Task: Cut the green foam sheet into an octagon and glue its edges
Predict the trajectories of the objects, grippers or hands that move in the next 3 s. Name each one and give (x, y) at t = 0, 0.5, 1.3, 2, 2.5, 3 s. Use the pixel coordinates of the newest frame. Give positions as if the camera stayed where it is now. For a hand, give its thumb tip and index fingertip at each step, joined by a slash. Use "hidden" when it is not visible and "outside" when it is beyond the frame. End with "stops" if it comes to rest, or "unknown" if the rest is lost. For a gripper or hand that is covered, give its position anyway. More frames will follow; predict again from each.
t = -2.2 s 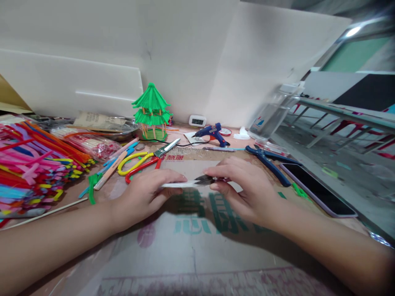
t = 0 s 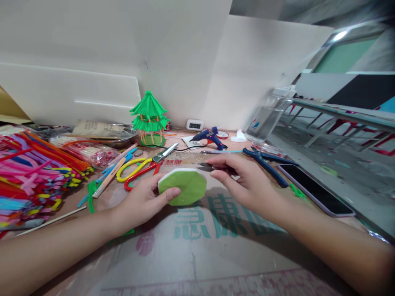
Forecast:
small metal craft knife: (213, 169) (208, 176) (203, 185) stops
left hand: (180, 187)/(182, 180) (178, 191)/(181, 189) (173, 194)/(183, 191) stops
right hand: (212, 171)/(206, 164) (209, 182)/(202, 175) (207, 188)/(200, 183) (207, 190)/(199, 183) (208, 189)/(198, 184) (206, 192)/(197, 185)

